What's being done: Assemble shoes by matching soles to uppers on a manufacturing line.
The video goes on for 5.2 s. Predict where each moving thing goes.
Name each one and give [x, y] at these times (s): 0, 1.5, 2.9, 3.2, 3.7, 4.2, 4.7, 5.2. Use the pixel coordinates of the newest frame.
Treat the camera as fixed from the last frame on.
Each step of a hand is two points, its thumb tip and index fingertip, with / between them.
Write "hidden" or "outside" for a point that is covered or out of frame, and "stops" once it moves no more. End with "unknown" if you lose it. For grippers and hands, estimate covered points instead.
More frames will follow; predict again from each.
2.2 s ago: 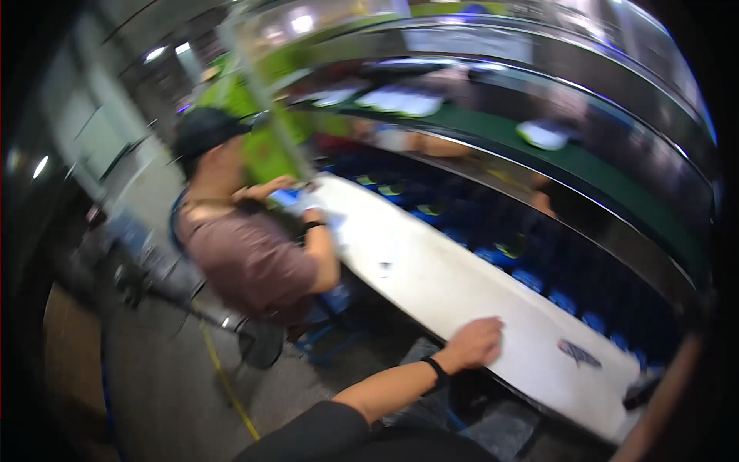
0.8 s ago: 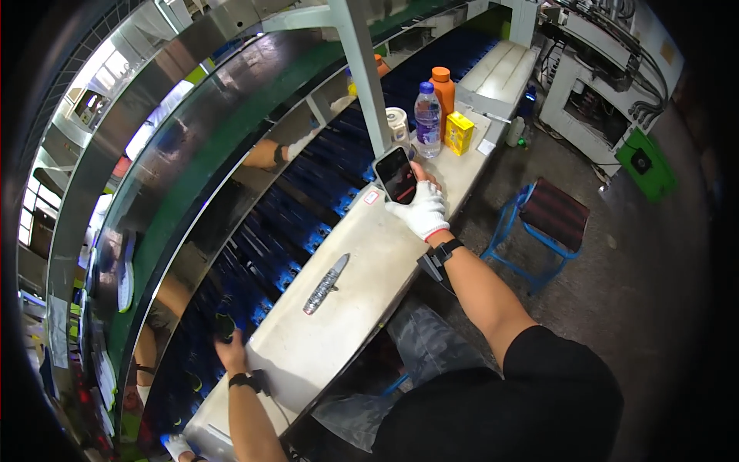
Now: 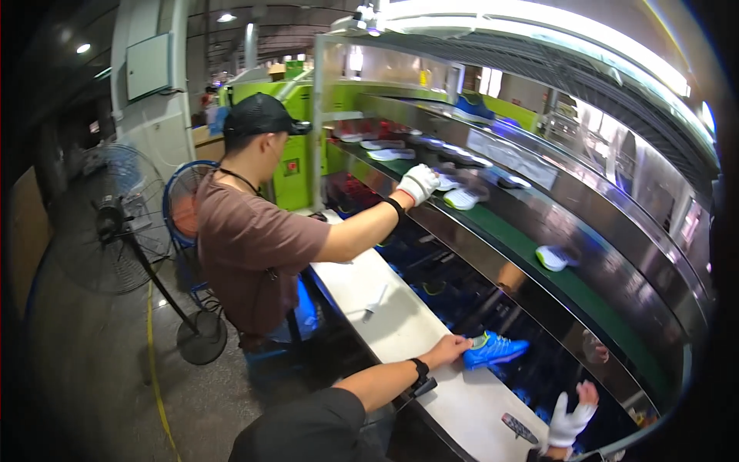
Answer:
blue shoe upper with yellow laces: [494, 349] [507, 425] [508, 429] [492, 428] [503, 440] [511, 440] [506, 442] [499, 446]
white and lime shoe sole: [555, 258] [500, 456] [483, 439] [470, 438] [479, 453] [507, 458] [494, 461] [490, 461]
left hand: [473, 342]/[469, 354] [479, 440]/[476, 435] [465, 457]/[496, 418] [456, 442]/[474, 413] [460, 455]/[490, 435] outside/[480, 456] outside/[473, 448] [441, 434]/[473, 424]
right hand: [568, 399]/[582, 389] outside/[502, 461] [455, 449]/[477, 446] [455, 451]/[471, 449] outside/[508, 443] outside/[517, 449] outside/[497, 457] outside/[514, 457]

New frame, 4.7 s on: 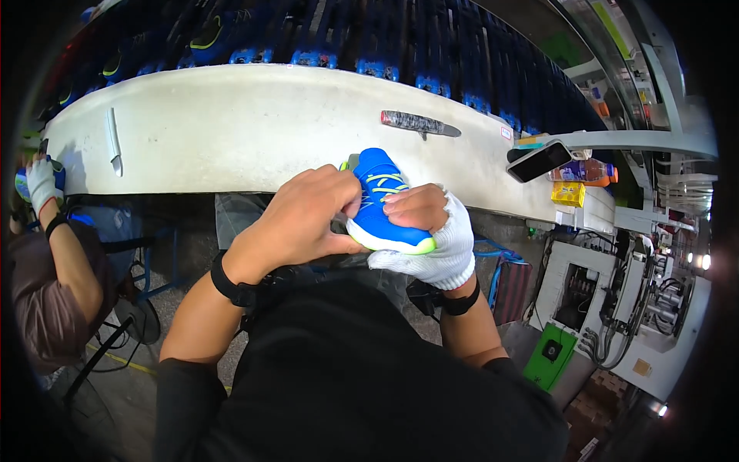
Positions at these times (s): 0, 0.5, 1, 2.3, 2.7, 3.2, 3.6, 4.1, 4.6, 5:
blue shoe upper with yellow laces: [385, 201] [376, 206] [320, 164] [325, 201] [299, 207] [384, 189] [510, 139] hidden hidden hidden
white and lime shoe sole: [388, 243] [383, 238] [363, 163] [323, 242] [305, 249] [377, 225] [464, 183] hidden hidden hidden
blue shoe upper with yellow laces: [222, 32] [222, 32] [222, 32] [222, 32] [222, 32] [209, 17] [242, 24] [237, 138] [275, 143] [292, 215]
left hand: [354, 246]/[346, 213] [294, 210]/[317, 173] [309, 200]/[319, 129] [308, 280]/[329, 166] [302, 266]/[301, 201] [238, 45]/[214, 23] [228, 32]/[223, 41] [196, 122]/[207, 132] [301, 148]/[312, 112] [287, 218]/[301, 204]
right hand: [368, 263]/[394, 218] [477, 209]/[424, 199] [318, 224]/[339, 96] [334, 227]/[352, 168] [323, 234]/[335, 191] [371, 248]/[434, 174] [510, 212]/[554, 150] unknown

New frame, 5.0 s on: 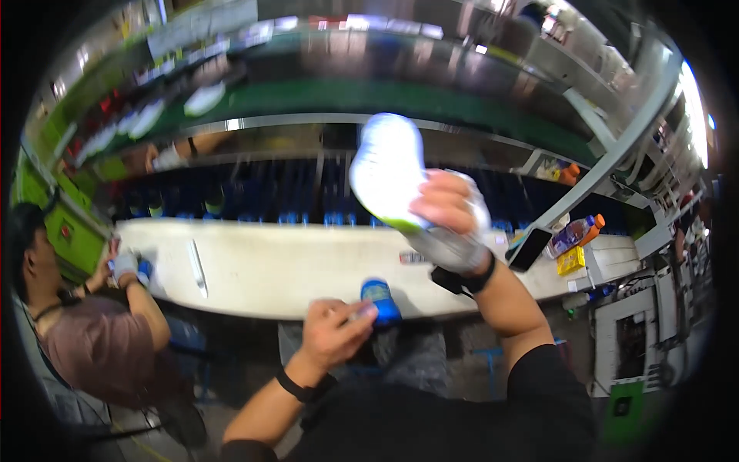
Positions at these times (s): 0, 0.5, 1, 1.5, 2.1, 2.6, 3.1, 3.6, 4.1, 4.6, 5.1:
blue shoe upper with yellow laces: [379, 301] [384, 292] [387, 289] [385, 279] [375, 293] [394, 294] [384, 302] [385, 309] [347, 303] [327, 284] [381, 277]
white and lime shoe sole: [389, 172] [396, 322] [396, 317] [380, 306] [372, 312] [393, 317] [405, 327] [395, 334] [375, 299] [361, 276] [401, 261]
left hand: [365, 322]/[376, 307] [385, 335]/[371, 327] [397, 339]/[371, 330] [363, 336]/[335, 330] [339, 344]/[323, 302] [373, 339]/[373, 305] [396, 351]/[383, 341] [376, 348]/[365, 324] [348, 328]/[348, 283] [336, 307]/[320, 267] [372, 295]/[362, 259]
right hand: [398, 210]/[416, 202] [403, 339]/[405, 322] [395, 340]/[415, 324] [369, 337]/[397, 332] [359, 338]/[376, 324] [380, 351]/[396, 296] [393, 349]/[410, 308] [396, 356]/[406, 321] [368, 316]/[365, 264] [367, 254]/[362, 242] [398, 242]/[378, 230]

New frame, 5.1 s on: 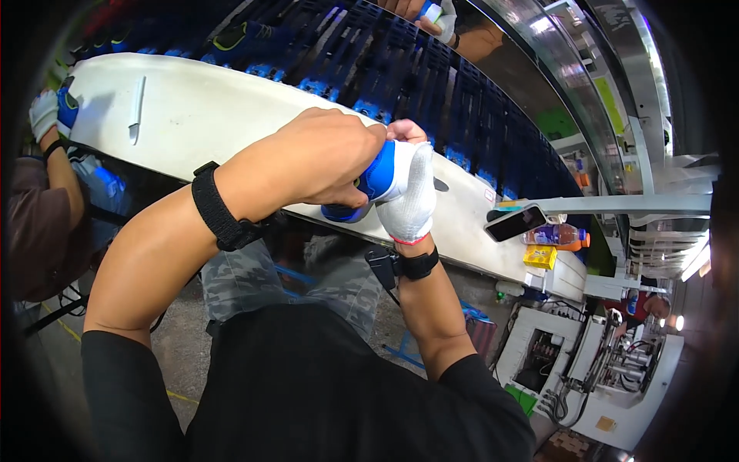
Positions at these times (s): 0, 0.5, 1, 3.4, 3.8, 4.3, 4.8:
blue shoe upper with yellow laces: [369, 179] [335, 209] [294, 221] hidden hidden hidden hidden
white and lime shoe sole: [402, 170] [350, 240] [293, 252] [639, 31] hidden hidden hidden
blue shoe upper with yellow laces: [245, 36] [245, 36] [245, 36] [378, 223] [342, 204] [396, 207] [388, 195]
white and lime shoe sole: hidden hidden hidden outside [456, 156] [346, 248] [342, 246]
left hand: [353, 196]/[358, 148] [308, 255]/[356, 174] [265, 270]/[275, 208] [348, 223]/[372, 203] [316, 229]/[322, 200] [335, 262]/[315, 237] [332, 257]/[306, 234]
right hand: [416, 147]/[392, 122] [337, 255]/[369, 186] [302, 256]/[321, 211] outside [457, 174]/[499, 173] [354, 272]/[370, 250] [338, 261]/[374, 249]

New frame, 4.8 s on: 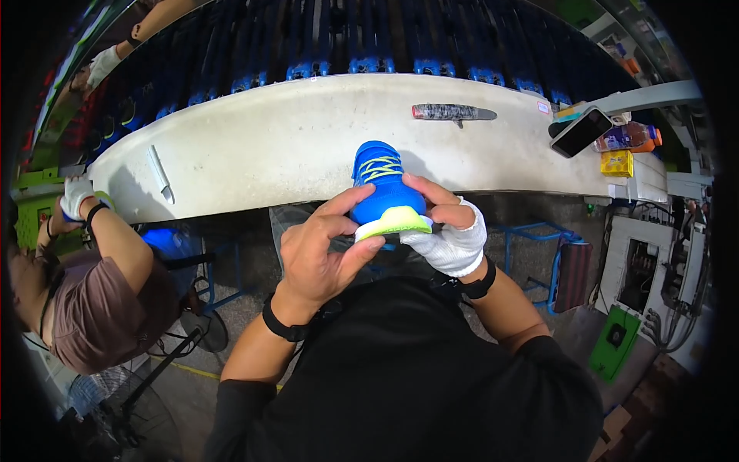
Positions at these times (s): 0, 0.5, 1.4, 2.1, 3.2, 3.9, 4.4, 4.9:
blue shoe upper with yellow laces: [383, 186] [353, 190] [315, 206] [373, 201] [417, 200] [340, 164] [322, 138] [412, 129]
white and lime shoe sole: [394, 224] [341, 226] [315, 235] [370, 241] [431, 242] [383, 149] [376, 122] [443, 116]
left hand: [386, 239]/[351, 226] [318, 244]/[312, 201] [307, 252]/[273, 207] [347, 252]/[351, 198] [408, 237]/[383, 215] [351, 202]/[335, 135] [330, 170]/[304, 115] [411, 170]/[388, 115]
right hand: [396, 238]/[429, 215] [349, 241]/[383, 222] [348, 229]/[369, 210] [381, 258]/[401, 183] [408, 258]/[430, 230] [348, 223]/[344, 94] [386, 83]/[360, 67] [451, 97]/[401, 75]

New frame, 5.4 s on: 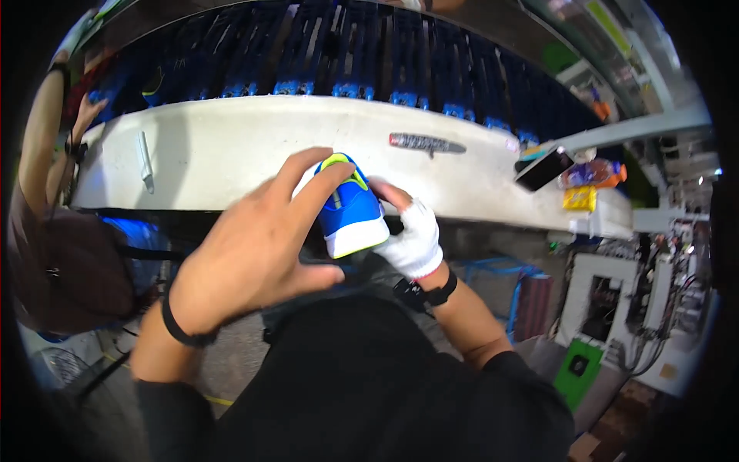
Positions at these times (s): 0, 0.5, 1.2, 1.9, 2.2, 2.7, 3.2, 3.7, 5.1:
blue shoe upper with yellow laces: [346, 199] [296, 224] [364, 152] outside outside hidden hidden hidden hidden
white and lime shoe sole: [358, 238] [303, 253] [366, 203] [483, 12] outside hidden hidden hidden hidden
blue shoe upper with yellow laces: [162, 82] [162, 82] [162, 82] [162, 82] [188, 60] [239, 97] [322, 162] [383, 191] [370, 180]
white and lime shoe sole: hidden hidden hidden hidden hidden hidden hidden outside [376, 214]
left hand: [325, 273]/[345, 176] [298, 276]/[280, 214] [285, 271]/[214, 186] [301, 156]/[293, 134] [228, 76]/[213, 57] [229, 68]/[211, 59] [319, 160]/[311, 128] [376, 193]/[387, 161] [368, 233]/[338, 221]
right hand: [359, 235]/[375, 182] [327, 250]/[335, 207] [427, 234]/[477, 135] outside outside [194, 4]/outside [186, 2]/outside outside [375, 236]/[400, 217]

